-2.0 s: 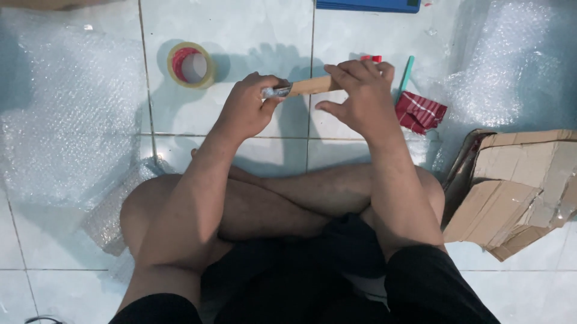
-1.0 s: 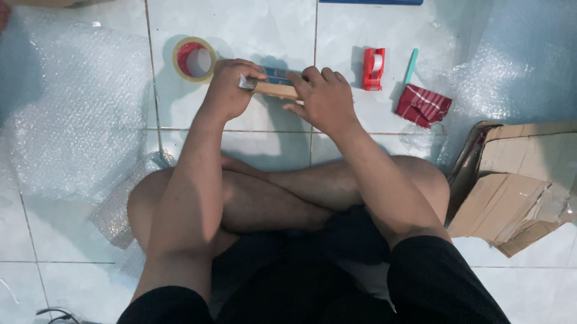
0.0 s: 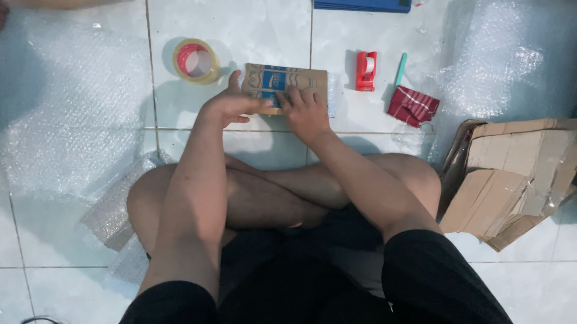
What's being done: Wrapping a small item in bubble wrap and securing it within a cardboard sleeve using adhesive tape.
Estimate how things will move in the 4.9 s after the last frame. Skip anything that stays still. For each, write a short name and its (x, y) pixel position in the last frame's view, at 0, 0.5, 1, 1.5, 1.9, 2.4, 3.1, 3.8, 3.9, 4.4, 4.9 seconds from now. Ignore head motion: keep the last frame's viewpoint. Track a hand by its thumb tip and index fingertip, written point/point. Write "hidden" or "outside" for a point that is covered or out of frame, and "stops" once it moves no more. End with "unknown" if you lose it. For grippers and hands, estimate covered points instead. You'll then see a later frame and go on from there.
clear packing tape roll with red core: (196, 61) (196, 61) (196, 61) (196, 54) (226, 15) (290, 31) (306, 39) (309, 32) (302, 30) (302, 36) (278, 46)
cardboard sleeve with bubble-wrapped item: (287, 90) (282, 90) (281, 88) (277, 84) (277, 83) (285, 86) stops
left hand: (268, 102)/(235, 72) (265, 116)/(240, 77) (241, 93)/(215, 62) (211, 80)/(212, 71) (232, 51)/(231, 35) (281, 62)/(281, 47) (291, 69)/(288, 46) (298, 67)/(294, 42) (294, 62)/(291, 40) (304, 74)/(299, 38) (265, 46)/(267, 67)
right hand: (287, 101)/(279, 93) (278, 122)/(275, 96) (276, 125)/(276, 93) (266, 107)/(281, 77) (285, 78)/(295, 60) (307, 60)/(299, 50) (339, 38)/(321, 36) (350, 40)/(330, 37) (330, 65)/(316, 43) (314, 76)/(318, 31) (284, 97)/(290, 48)

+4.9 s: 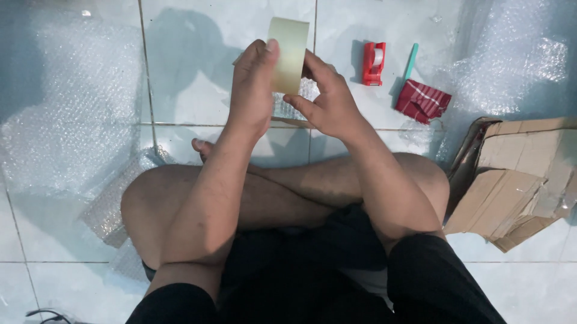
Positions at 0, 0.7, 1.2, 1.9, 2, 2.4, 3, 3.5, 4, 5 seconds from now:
clear packing tape roll with red core: (287, 56) (299, 51) (310, 45) (306, 45) (302, 42) (300, 44) (300, 47) (297, 51) (294, 43) (296, 48)
left hand: (271, 51)/(272, 72) (281, 67)/(289, 68) (298, 90)/(309, 50) (298, 74)/(303, 57) (299, 74)/(302, 56) (306, 76)/(309, 58) (305, 77)/(309, 58) (299, 76)/(302, 60) (301, 74)/(306, 63) (302, 79)/(304, 63)
right hand: (289, 102)/(296, 52) (296, 101)/(302, 55) (322, 79)/(325, 39) (318, 79)/(327, 51) (318, 75)/(322, 55) (317, 79)/(326, 56) (309, 83)/(324, 59) (303, 86)/(318, 61) (302, 84)/(320, 57) (300, 86)/(319, 67)

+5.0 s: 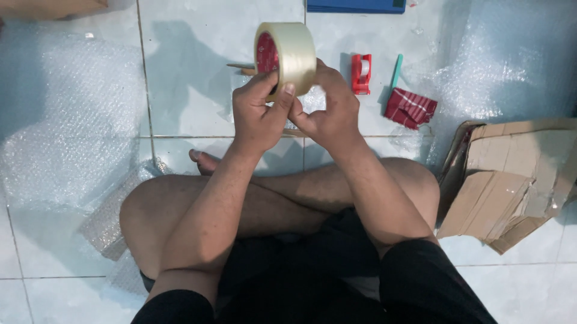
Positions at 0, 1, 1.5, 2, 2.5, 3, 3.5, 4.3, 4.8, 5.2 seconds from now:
clear packing tape roll with red core: (285, 59) (285, 62) (281, 66) (285, 59) (305, 94) (324, 100) stops
left hand: (291, 89)/(293, 73) (289, 88)/(292, 71) (285, 92)/(285, 72) (286, 93)/(289, 72) (295, 106)/(298, 75) (316, 122)/(314, 105) (316, 116)/(312, 105) (315, 113)/(316, 105) stops
right hand: (290, 95)/(308, 77) (289, 99)/(313, 78) (287, 101)/(306, 78) (298, 104)/(315, 83) (315, 111)/(317, 68) (320, 98)/(321, 73) (322, 95)/(326, 71) stops

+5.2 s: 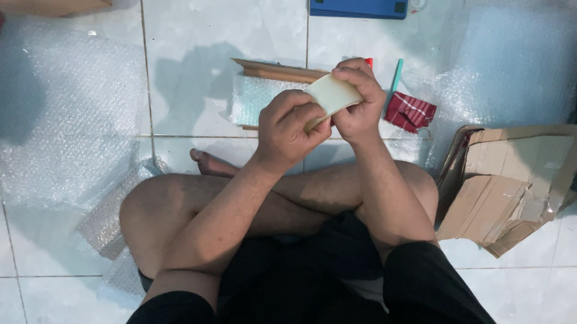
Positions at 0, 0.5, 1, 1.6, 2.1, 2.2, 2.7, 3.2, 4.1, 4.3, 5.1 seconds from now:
clear packing tape roll with red core: (330, 98) (330, 98) (331, 97) (330, 99) (329, 100) (329, 100) (330, 101) (331, 102) (295, 62) (292, 61) (297, 66)
left hand: (320, 115)/(320, 111) (322, 116)/(313, 126) (319, 114)/(319, 119) (319, 116)/(317, 123) (320, 118)/(323, 119) (319, 117)/(323, 121) (322, 117)/(317, 133) (327, 121)/(320, 133) (311, 101)/(298, 67) (309, 102)/(299, 69) (313, 100)/(306, 81)
right hand: (330, 97)/(332, 74) (330, 100)/(333, 74) (330, 99)/(331, 76) (330, 101)/(331, 77) (329, 102)/(329, 80) (327, 100)/(329, 80) (328, 96)/(331, 79) (324, 99)/(329, 82) (323, 87)/(331, 73) (325, 84)/(329, 75) (333, 84)/(334, 89)

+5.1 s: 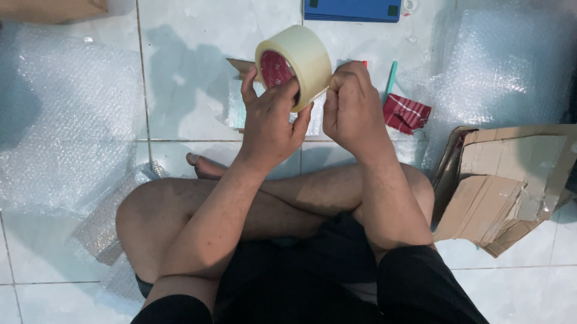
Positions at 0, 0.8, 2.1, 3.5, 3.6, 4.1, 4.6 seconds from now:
left hand: (310, 101)/(302, 83) (305, 100)/(294, 77) (306, 100)/(293, 78) (305, 101)/(289, 79) (306, 102)/(290, 79) (298, 108)/(283, 72) (302, 113)/(293, 80)
right hand: (329, 85)/(330, 90) (319, 80)/(323, 74) (307, 94)/(316, 83) (309, 94)/(314, 86) (309, 97)/(323, 78) (366, 64)/(369, 63) (393, 60)/(395, 55)

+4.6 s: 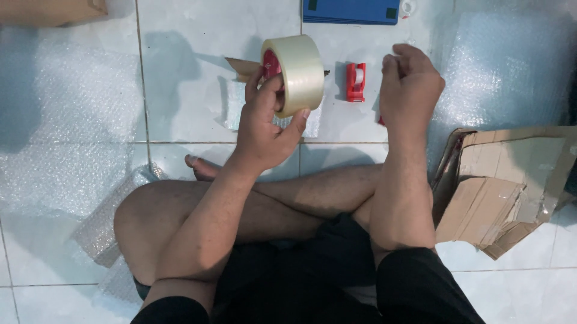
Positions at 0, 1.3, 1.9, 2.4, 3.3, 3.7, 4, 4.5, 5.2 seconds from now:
clear packing tape roll with red core: (293, 75) (292, 79) (292, 92) (290, 81) (284, 72) (285, 67) (282, 66) (286, 71) (296, 72)
left hand: (300, 113)/(291, 81) (298, 122)/(287, 77) (288, 115)/(288, 84) (287, 118)/(285, 79) (306, 105)/(295, 83) (311, 105)/(297, 82) (312, 104)/(297, 86) (313, 105)/(302, 95) (315, 110)/(306, 95)
right hand: (391, 61)/(393, 56) (402, 61)/(450, 24) (403, 68)/(417, 35) (371, 66)/(384, 54) (314, 93)/(318, 91) (319, 94)/(323, 87) (315, 90)/(318, 84) (323, 89)/(323, 94) (350, 80)/(353, 75)

